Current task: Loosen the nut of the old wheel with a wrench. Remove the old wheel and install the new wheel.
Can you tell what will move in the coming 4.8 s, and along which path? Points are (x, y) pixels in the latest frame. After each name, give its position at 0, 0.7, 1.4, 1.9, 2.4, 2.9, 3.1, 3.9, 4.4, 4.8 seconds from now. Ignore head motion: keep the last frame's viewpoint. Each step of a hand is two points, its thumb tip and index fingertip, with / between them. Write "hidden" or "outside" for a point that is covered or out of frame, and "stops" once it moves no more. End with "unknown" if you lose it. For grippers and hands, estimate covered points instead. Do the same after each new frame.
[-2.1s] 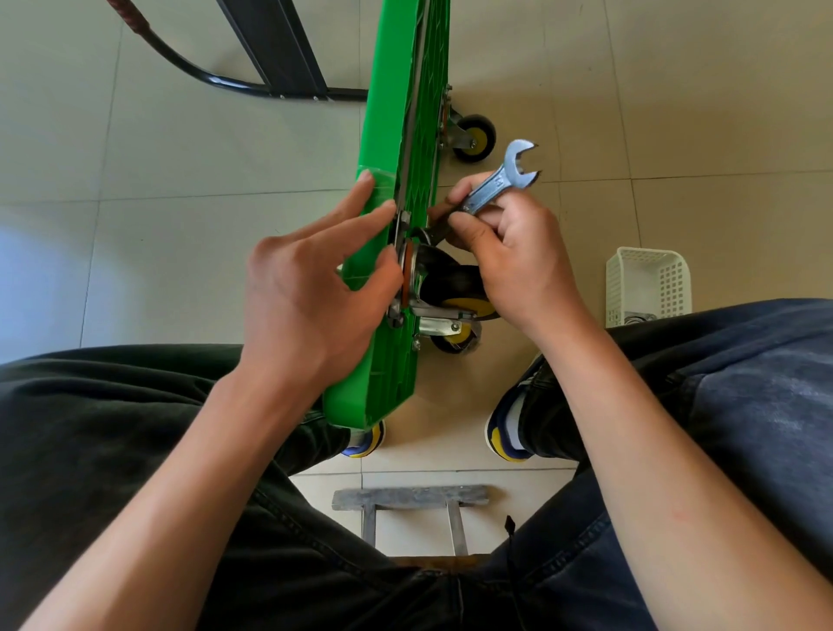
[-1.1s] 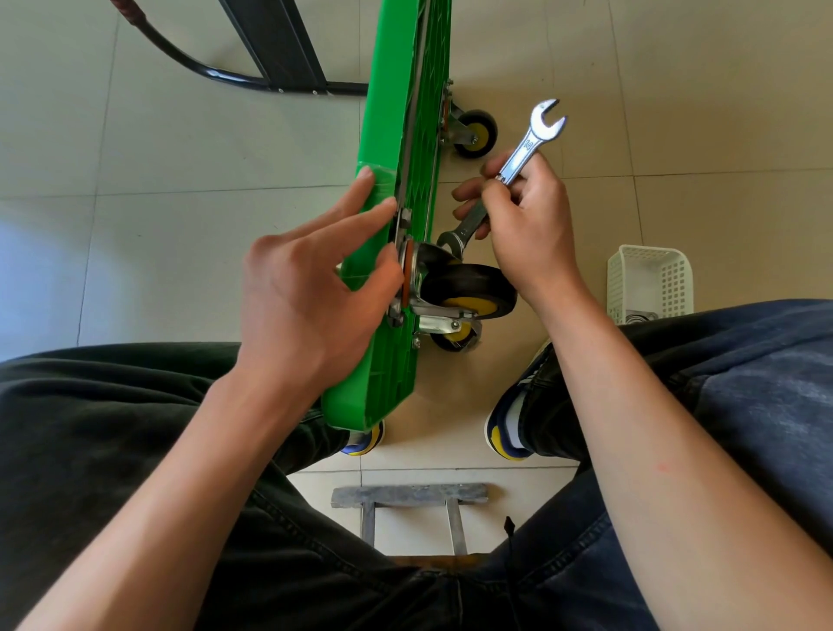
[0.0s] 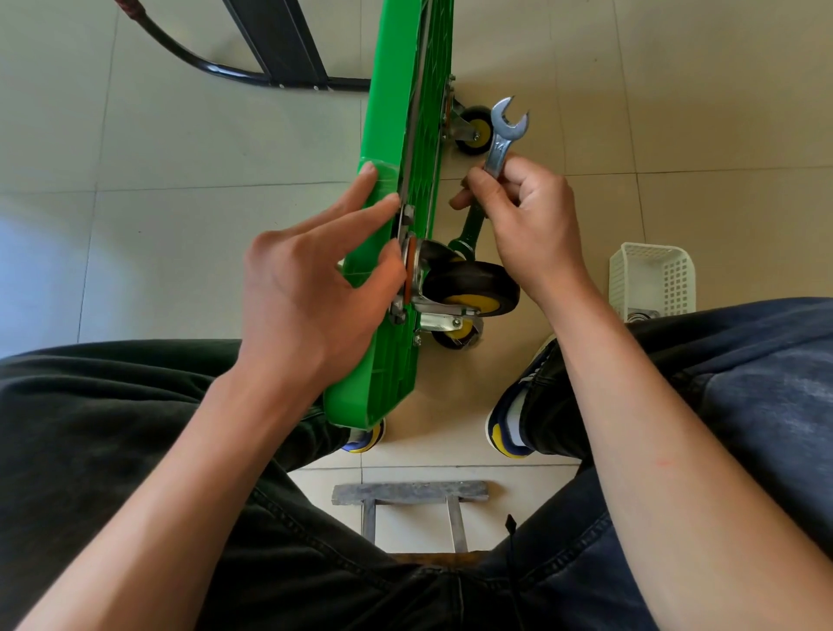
silver open-ended wrench: (487, 180) (502, 176) (483, 182) (445, 223) (438, 224) (457, 152) (463, 170) (503, 184) (526, 196) (580, 240)
left hand: (389, 239)/(391, 193) (391, 238)/(391, 195) (389, 235)/(389, 193) (388, 237)/(388, 195) (390, 236)/(390, 194) (385, 236)/(387, 190) (385, 235)/(387, 190) (392, 242)/(389, 198) (383, 256)/(394, 248) (438, 287)/(445, 287)
right hand: (478, 170)/(467, 187) (492, 170)/(491, 165) (488, 165)/(481, 173) (443, 214)/(439, 219) (434, 219)/(425, 222) (445, 165)/(447, 154) (450, 184)/(455, 170) (486, 190)/(494, 175) (511, 202)/(518, 182) (557, 241)/(569, 219)

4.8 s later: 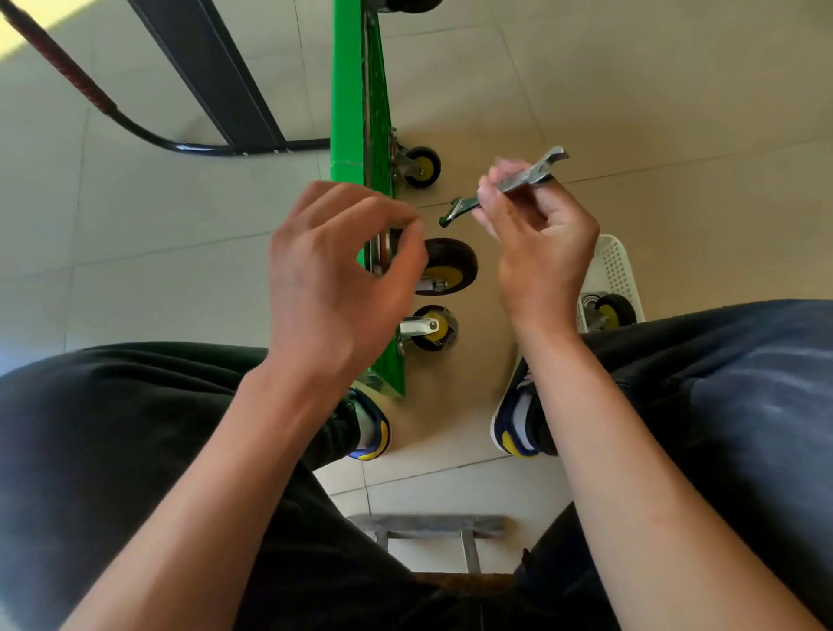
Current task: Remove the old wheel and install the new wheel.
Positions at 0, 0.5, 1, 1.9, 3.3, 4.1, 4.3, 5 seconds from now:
silver open-ended wrench: (504, 187) (564, 218) (583, 279) (548, 333) (543, 341) stops
left hand: (405, 219)/(410, 223) (508, 281)/(527, 270) (535, 287)/(545, 292) (542, 324)/(544, 327) (542, 299)/(541, 289) (406, 211)/(398, 169) (385, 221)/(357, 156) (371, 235)/(344, 135)
right hand: (489, 194)/(494, 177) (552, 220)/(564, 192) (598, 277)/(590, 277) (548, 354)/(547, 351) (562, 315)/(555, 305) (462, 220)/(454, 192) (419, 209)/(417, 189) (373, 194)/(396, 228)

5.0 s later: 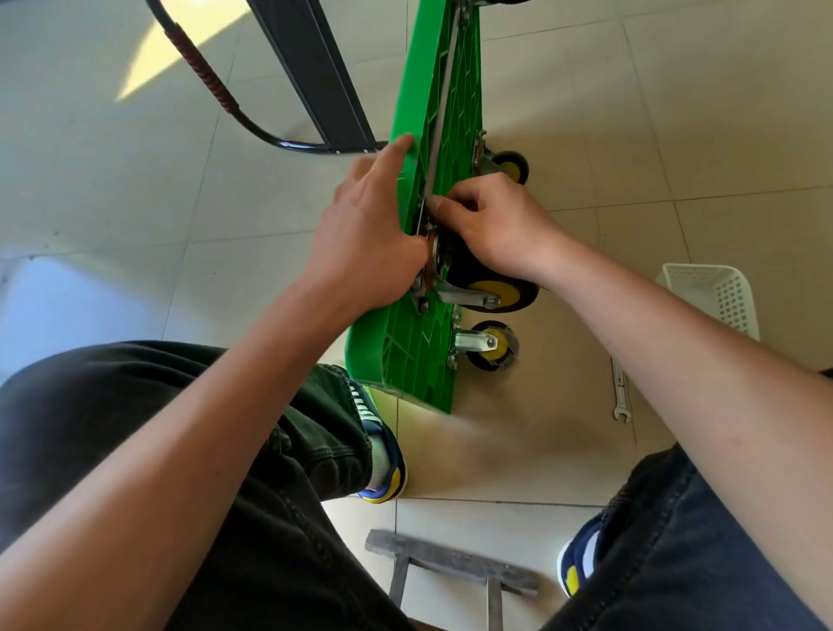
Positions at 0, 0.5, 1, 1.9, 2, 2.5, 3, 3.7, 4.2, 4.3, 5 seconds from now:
small steel hex nut: (429, 203) (429, 206) (428, 206) (428, 205) (427, 206) (428, 202) (465, 194) (615, 335) (606, 396) (599, 394) (609, 373)
left hand: (418, 238)/(403, 129) (414, 237)/(402, 128) (411, 236)/(402, 127) (409, 237)/(402, 128) (410, 236)/(401, 129) (410, 235)/(397, 126) (423, 211)/(413, 148) (604, 379)/(616, 368) (570, 402)/(578, 395) stops
right hand: (428, 194)/(447, 233) (426, 213)/(432, 209) (437, 182)/(452, 228) (431, 196)/(438, 223) (429, 203)/(432, 205) (426, 205)/(433, 194) (464, 199)/(462, 190) (617, 330)/(616, 326) (601, 398)/(604, 395) (602, 397)/(602, 392) (628, 395)/(622, 380)

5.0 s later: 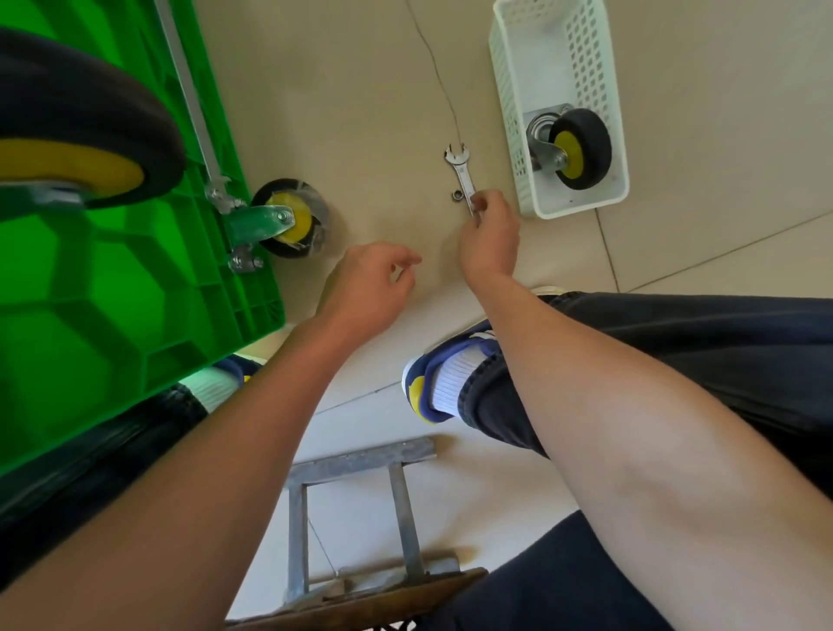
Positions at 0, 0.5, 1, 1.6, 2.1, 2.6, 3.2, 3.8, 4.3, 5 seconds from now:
left hand: (407, 267)/(420, 256) (364, 264)/(381, 242) outside unknown
right hand: (483, 221)/(473, 203) (473, 183)/(455, 166) outside outside outside outside outside outside outside outside

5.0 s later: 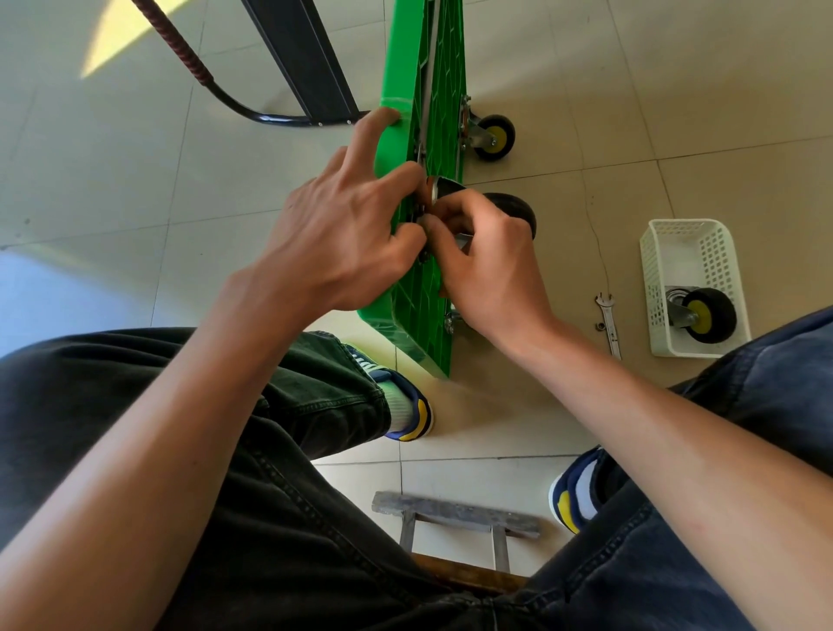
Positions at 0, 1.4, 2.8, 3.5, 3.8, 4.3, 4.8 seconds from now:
small steel hex nut: (423, 219) (426, 222) (595, 322) (593, 368) (600, 334) stops
left hand: (419, 218)/(413, 197) (416, 221)/(413, 200) (569, 344)/(569, 334) (560, 367)/(552, 371) (555, 372)/(548, 374) (548, 352)/(551, 343) (548, 315)/(557, 300)
right hand: (428, 215)/(432, 224) (429, 233)/(421, 217) (590, 325)/(591, 320) (600, 375)/(592, 377) (618, 362)/(615, 353) (613, 328)/(601, 318) (585, 253)/(579, 249)

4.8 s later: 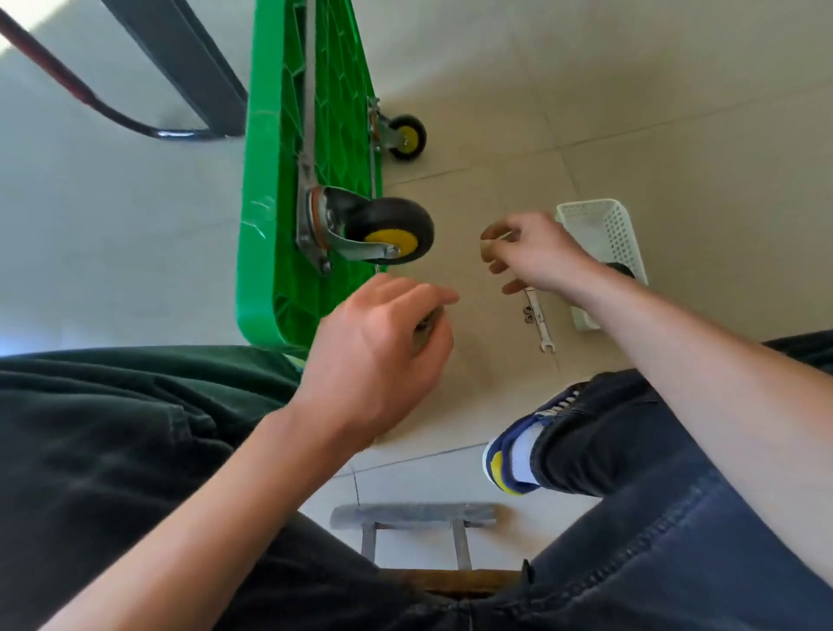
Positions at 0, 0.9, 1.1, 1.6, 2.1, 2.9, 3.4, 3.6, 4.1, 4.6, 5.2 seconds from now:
left hand: (438, 313)/(448, 296) (280, 223)/(297, 219) (280, 223)/(295, 220) (285, 224)/(297, 224) (283, 221)/(296, 221) (281, 218)/(298, 216) stops
right hand: (486, 244)/(480, 240) (319, 165)/(335, 191) (311, 181)/(325, 204) (323, 197)/(330, 218) (326, 195)/(329, 205) (326, 192)/(320, 192) (332, 201)/(328, 203) (326, 190)/(325, 199) (333, 202)/(322, 185) (328, 196)/(321, 196) (332, 198)/(324, 196)

